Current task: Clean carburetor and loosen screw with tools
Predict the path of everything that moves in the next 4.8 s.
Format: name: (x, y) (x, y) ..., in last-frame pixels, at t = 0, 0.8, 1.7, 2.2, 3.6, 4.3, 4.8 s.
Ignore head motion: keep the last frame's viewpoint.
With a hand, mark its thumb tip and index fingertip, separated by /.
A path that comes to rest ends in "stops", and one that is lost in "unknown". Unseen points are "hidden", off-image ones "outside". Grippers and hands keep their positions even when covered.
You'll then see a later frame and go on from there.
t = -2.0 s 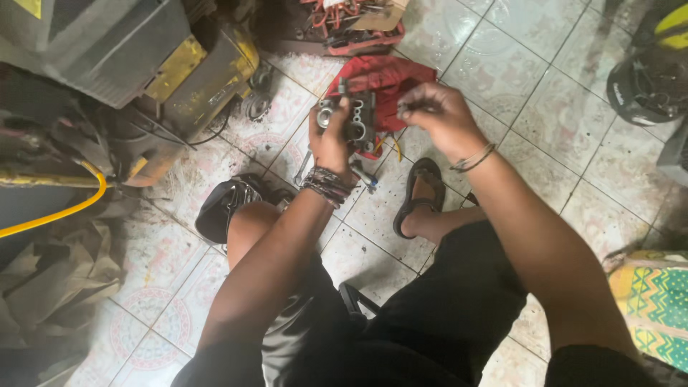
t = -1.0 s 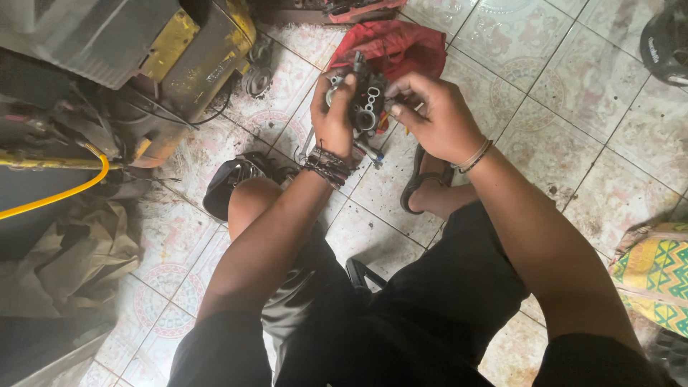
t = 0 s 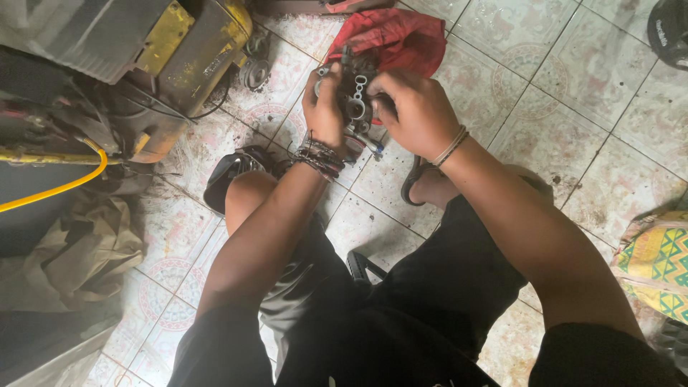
gray metal carburetor: (350, 91) (349, 93) (353, 97) (359, 95) (360, 86) (356, 78) (372, 82)
small folded gray sandpaper strip: (375, 99) (376, 101) (381, 96) (387, 97) (387, 102) (437, 61) (423, 70)
left hand: (335, 66)/(339, 72) (333, 73)/(319, 74) (350, 79)/(350, 76) (358, 77)/(353, 72) (356, 74)/(353, 66) (379, 83)/(345, 46) (393, 97)/(367, 54)
right hand: (379, 102)/(375, 94) (376, 102)/(376, 99) (378, 97)/(379, 93) (383, 98)/(385, 90) (384, 105)/(383, 99) (429, 57)/(434, 59) (423, 80)/(420, 67)

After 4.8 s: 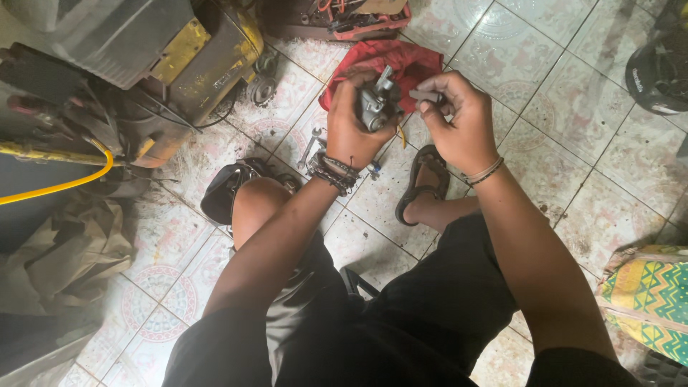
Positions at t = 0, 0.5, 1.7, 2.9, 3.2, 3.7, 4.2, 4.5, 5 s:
small folded gray sandpaper strip: (425, 96) (403, 101) (410, 96) (399, 114) hidden hidden hidden hidden hidden
left hand: (395, 118)/(374, 77) (396, 125)/(371, 83) (379, 131)/(374, 80) (382, 122)/(374, 83) stops
right hand: (424, 104)/(421, 92) (404, 105)/(402, 95) (410, 100)/(415, 92) (405, 118)/(400, 114) (406, 118)/(403, 117) (404, 121)/(403, 122) (402, 119)/(400, 120) (405, 118)/(405, 121) (406, 114)/(405, 119)

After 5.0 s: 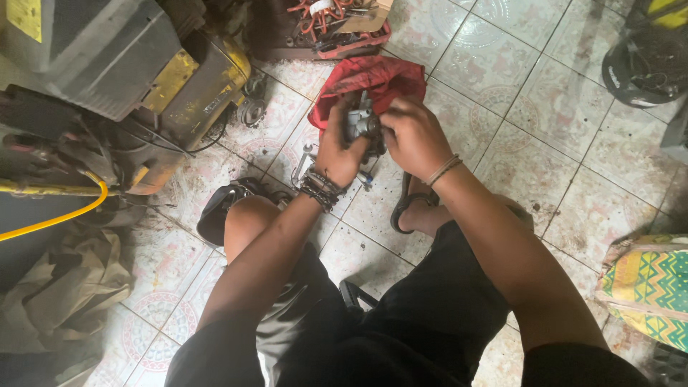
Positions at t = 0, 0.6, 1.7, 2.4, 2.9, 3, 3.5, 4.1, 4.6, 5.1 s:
gray metal carburetor: (363, 124) (359, 122) (360, 122) (356, 121) (358, 121) (358, 119) (358, 119) (362, 122) (373, 138) (377, 150)
small folded gray sandpaper strip: hidden hidden hidden (398, 100) (378, 117) (379, 118) (380, 122) (385, 125) (408, 107) (394, 137)
left hand: (368, 136)/(355, 94) (364, 134)/(349, 92) (363, 138)/(345, 88) (345, 134)/(335, 87) (357, 136)/(333, 88) (360, 134)/(330, 84) (364, 132)/(325, 84) (370, 138)/(330, 82) (374, 156)/(370, 105) (379, 166)/(379, 115)
right hand: (387, 128)/(386, 132) (382, 129)/(382, 128) (385, 127)/(386, 131) (408, 99)/(403, 93) (391, 129)/(377, 121) (386, 124)/(382, 121) (387, 124)/(385, 125) (391, 130)/(386, 130) (417, 106)/(412, 101) (395, 141)/(389, 135)

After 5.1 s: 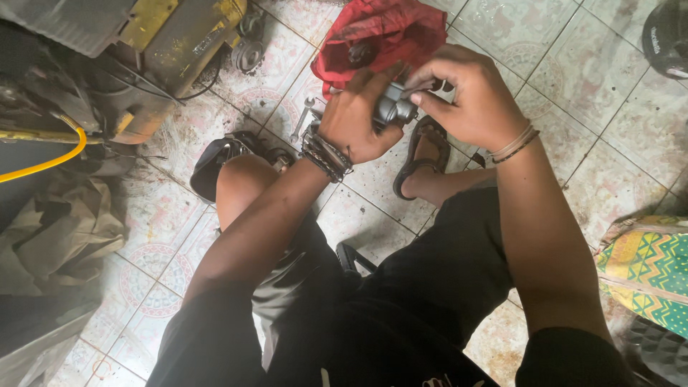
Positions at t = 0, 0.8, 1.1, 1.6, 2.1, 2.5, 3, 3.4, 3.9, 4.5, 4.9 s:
gray metal carburetor: (392, 106) (390, 118) (389, 117) (388, 120) (389, 121) (389, 119) (383, 116) (383, 114) (388, 113) (385, 105) (388, 112)
small folded gray sandpaper strip: (415, 91) (413, 87) (412, 91) (412, 92) (408, 104) (410, 96) (409, 98) (405, 103) (412, 99) (414, 91) (411, 104)
left hand: (394, 126)/(399, 64) (389, 135)/(404, 86) (390, 137)/(401, 93) (386, 137)/(395, 103) (387, 142)/(393, 97) (386, 140)/(390, 102) (385, 136)/(382, 93) (387, 134)/(380, 93) (389, 133)/(383, 94) (383, 125)/(380, 88) (393, 137)/(383, 90)
right hand: (415, 97)/(410, 90) (417, 82)/(410, 84) (417, 88)/(412, 92) (418, 92)/(412, 94) (409, 103)/(409, 106) (420, 94)/(412, 98) (412, 100)/(405, 98) (410, 107)/(399, 106) (413, 107)/(407, 99) (413, 93)/(413, 93) (413, 106)/(412, 103)

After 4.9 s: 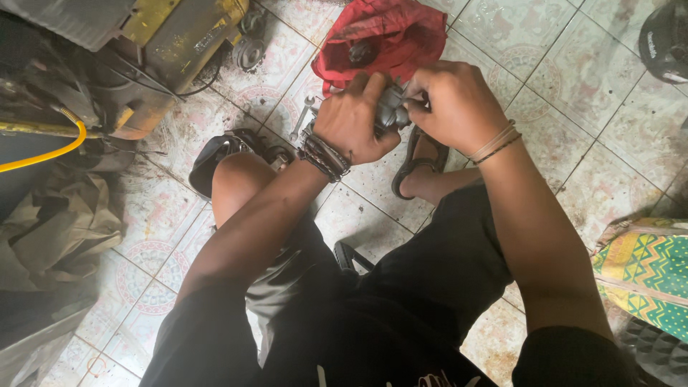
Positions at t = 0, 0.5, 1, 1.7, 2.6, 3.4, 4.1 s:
small folded gray sandpaper strip: (412, 100) (410, 98) (411, 88) (415, 87) (426, 72) (415, 89) (414, 87)
left hand: (393, 132)/(384, 86) (391, 130)/(383, 77) (389, 124)/(381, 79) (402, 132)/(394, 78) (394, 116)/(383, 74) (399, 130)/(390, 86) (398, 130)/(391, 82)
right hand: (414, 102)/(413, 99) (408, 102)/(409, 99) (416, 84)/(419, 81) (421, 95)/(421, 97) (429, 70)/(427, 76) (415, 98)/(414, 104) (414, 94)/(411, 95)

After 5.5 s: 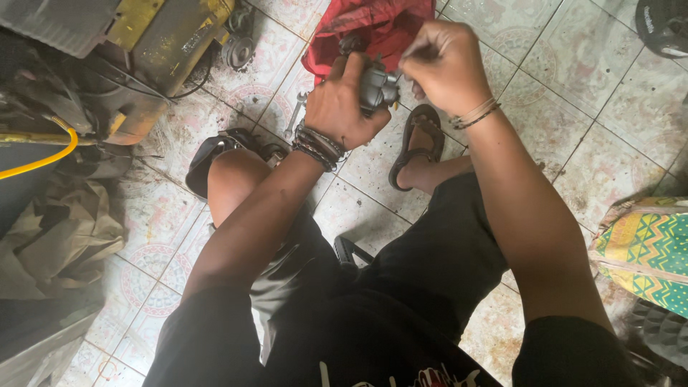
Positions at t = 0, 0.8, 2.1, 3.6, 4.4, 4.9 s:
gray metal carburetor: (376, 88) (381, 93) (387, 110) stops
small folded gray sandpaper strip: (402, 68) (402, 64) (400, 97) (409, 97) (406, 75) (400, 83)
left hand: (383, 109)/(364, 67) (389, 116)/(371, 65) (390, 131)/(388, 91) (388, 127)/(391, 100) stops
right hand: (408, 60)/(405, 68) (408, 54)/(410, 61) (402, 103)/(404, 101) (406, 105)/(407, 101) (409, 79)/(397, 73) (407, 77)/(397, 79)

